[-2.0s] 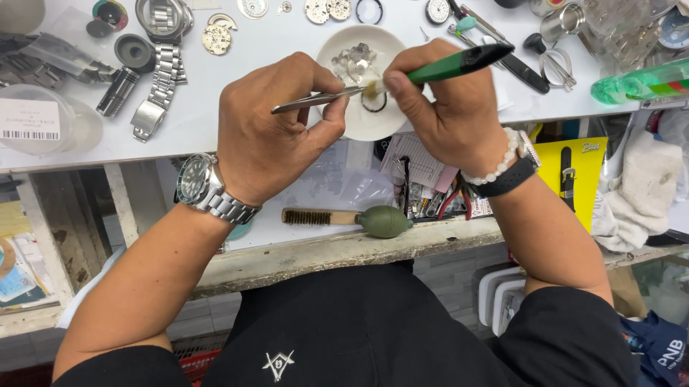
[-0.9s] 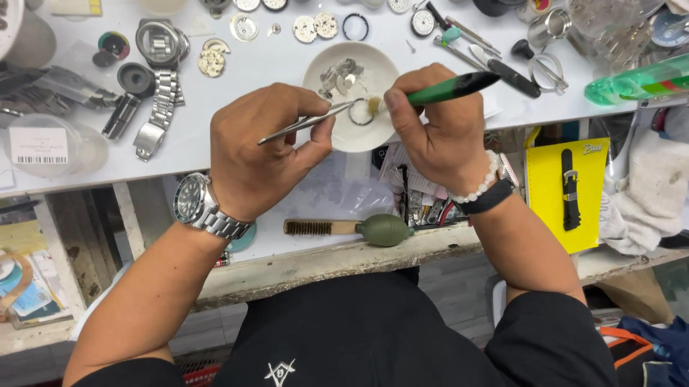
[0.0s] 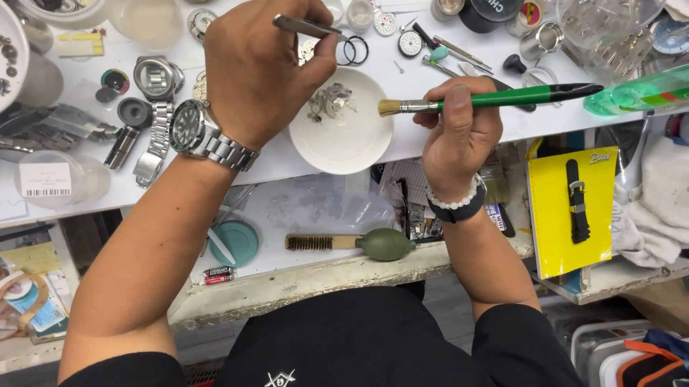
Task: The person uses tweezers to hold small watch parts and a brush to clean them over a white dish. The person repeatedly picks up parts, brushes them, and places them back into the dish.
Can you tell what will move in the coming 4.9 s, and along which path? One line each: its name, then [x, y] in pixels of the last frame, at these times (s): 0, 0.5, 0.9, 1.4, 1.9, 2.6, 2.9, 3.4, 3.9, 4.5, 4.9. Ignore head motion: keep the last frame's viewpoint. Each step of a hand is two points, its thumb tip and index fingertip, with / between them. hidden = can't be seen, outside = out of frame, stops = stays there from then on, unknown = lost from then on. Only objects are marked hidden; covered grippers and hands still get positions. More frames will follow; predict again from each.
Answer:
metal tweezers: [309, 28] [292, 40] [285, 175] [286, 191] [289, 190] [239, 140] [248, 129] [248, 124] stops
green-handled brush: [491, 99] [488, 98] [442, 109] [447, 119] [412, 117] [418, 117] [432, 129] [417, 137] [420, 130] [409, 136] [417, 130]
left hand: [326, 28]/[316, 29] [320, 36]/[305, 35] [300, 163]/[299, 157] [302, 183]/[297, 175] [295, 183]/[298, 176] [267, 135]/[252, 129] [277, 127]/[266, 128] [276, 123]/[265, 126] stops
right hand: [463, 92]/[441, 96] [459, 92]/[437, 96] [404, 105]/[397, 91] [399, 110]/[389, 106] [368, 114]/[361, 110] [374, 113]/[371, 102] [384, 127]/[380, 119] [376, 127]/[370, 131] [378, 121]/[375, 125] [363, 131]/[360, 136] [369, 128]/[365, 127]

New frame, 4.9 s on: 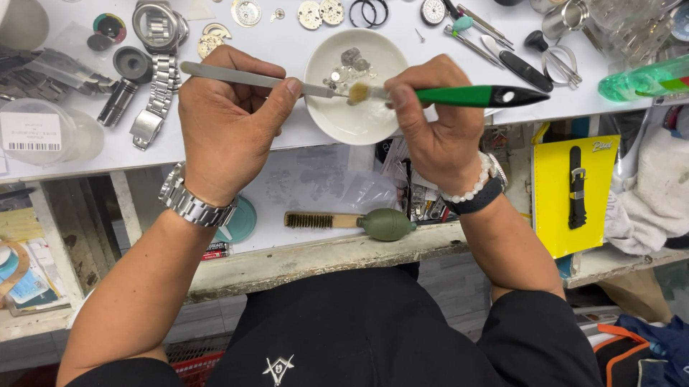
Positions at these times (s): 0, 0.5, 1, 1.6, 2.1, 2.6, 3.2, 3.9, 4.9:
metal tweezers: [263, 82] [263, 82] [270, 93] [324, 159] [323, 159] [307, 159] [247, 106] [310, 135] [328, 152]
green-handled brush: [450, 96] [442, 97] [447, 87] [423, 42] [417, 36] [512, 40] [505, 55] [506, 59] [472, 91]
small crescent-shaped watch plate: hidden hidden [354, 90] [369, 101] [370, 100] [335, 71] [285, 32] stops
left hand: [296, 81]/[281, 85] [295, 82]/[282, 85] [300, 90]/[281, 85] [331, 147]/[333, 149] [332, 147]/[330, 149] [318, 152]/[321, 141] [246, 90]/[255, 93] [323, 121]/[319, 117] [339, 150]/[341, 137]
right hand: [400, 91]/[392, 92] [394, 93]/[386, 93] [400, 83]/[397, 88] [393, 50]/[399, 56] [383, 49]/[389, 55] [478, 37]/[455, 46] [471, 52]/[450, 60] [473, 53]/[449, 57] [426, 83]/[418, 85]

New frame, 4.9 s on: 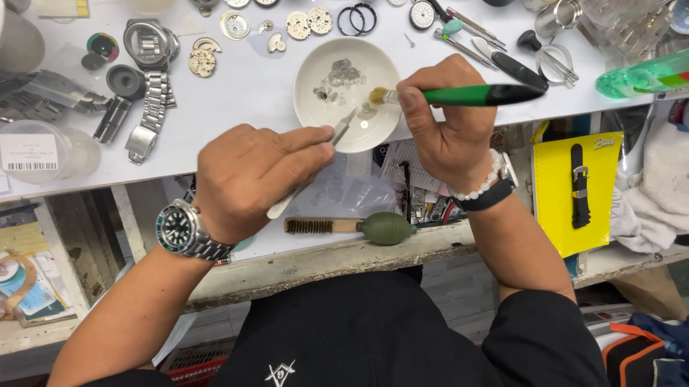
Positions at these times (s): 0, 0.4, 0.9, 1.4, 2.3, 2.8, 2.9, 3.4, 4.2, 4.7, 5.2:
metal tweezers: [313, 162] [307, 160] [311, 165] [311, 168] [310, 168] [310, 166] [309, 167] [311, 167] [304, 164] [272, 100] [273, 100]
green-handled brush: [458, 96] [451, 86] [446, 79] [429, 65] [468, 49] [422, 47] [415, 51] [412, 56] [458, 48] [449, 78] [450, 67]
left hand: [324, 160]/[326, 147] [313, 157]/[316, 149] [312, 157]/[321, 156] [321, 160]/[313, 166] [319, 162]/[315, 165] [319, 158]/[314, 161] [317, 159]/[314, 164] [318, 160]/[318, 160] [316, 160]/[320, 157] [300, 98]/[285, 101] [301, 99]/[283, 102]
right hand: [410, 90]/[403, 91] [404, 84]/[397, 91] [398, 82]/[399, 91] [387, 72]/[384, 82] [412, 59]/[406, 66] [379, 64]/[381, 71] [372, 74]/[374, 81] [377, 74]/[377, 84] [412, 57]/[405, 65] [402, 86]/[401, 94] [402, 78]/[400, 87]

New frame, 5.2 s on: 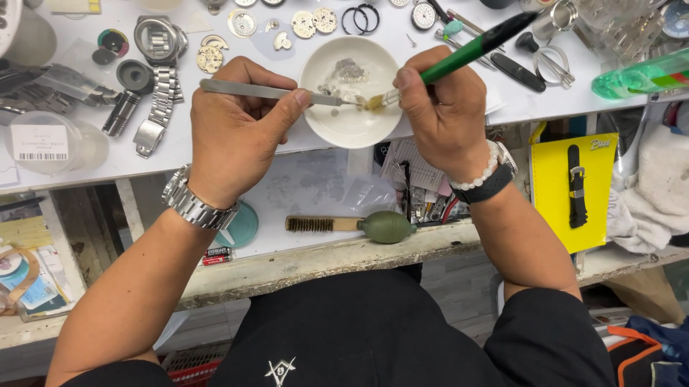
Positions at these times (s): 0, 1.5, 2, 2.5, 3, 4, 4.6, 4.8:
metal tweezers: [280, 94] [181, 64] [192, 50] [278, 140] [308, 140] [323, 159] [322, 154] [318, 163]
green-handled brush: [452, 62] [486, 61] [490, 63] [487, 68] [486, 71] [412, 42] [433, 38] [478, 26]
small silver watch bridge: [360, 103] [269, 52] [275, 45] stops
left hand: [307, 93]/[290, 95] [210, 56]/[191, 56] [218, 39]/[198, 37] [303, 133]/[292, 119] [316, 129]/[315, 122] [331, 150]/[329, 153] [332, 148]/[326, 153] [337, 152]/[325, 157]
right hand: [406, 73]/[404, 82] [449, 59]/[431, 68] [453, 59]/[435, 69] [453, 58]/[437, 61] [448, 61]/[435, 57] [376, 60]/[378, 66] [395, 53]/[398, 61] [426, 41]/[420, 52]

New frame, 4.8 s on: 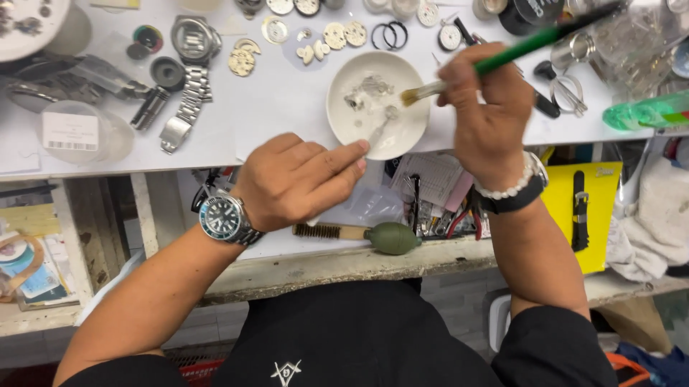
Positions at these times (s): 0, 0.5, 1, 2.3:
metal tweezers: [344, 172] [265, 138] [241, 133] [336, 149]
green-handled brush: [510, 54] [510, 68] [507, 74] [475, 91]
small rounded metal watch part: [391, 113] [295, 62] [271, 61] [291, 62]
left hand: [364, 163]/[352, 166] [267, 127]/[274, 128] [244, 119]/[252, 121] [341, 136]/[348, 136]
right hand: [459, 63]/[450, 73] [474, 68]/[451, 77] [474, 72]/[456, 78] [434, 80]/[425, 72]

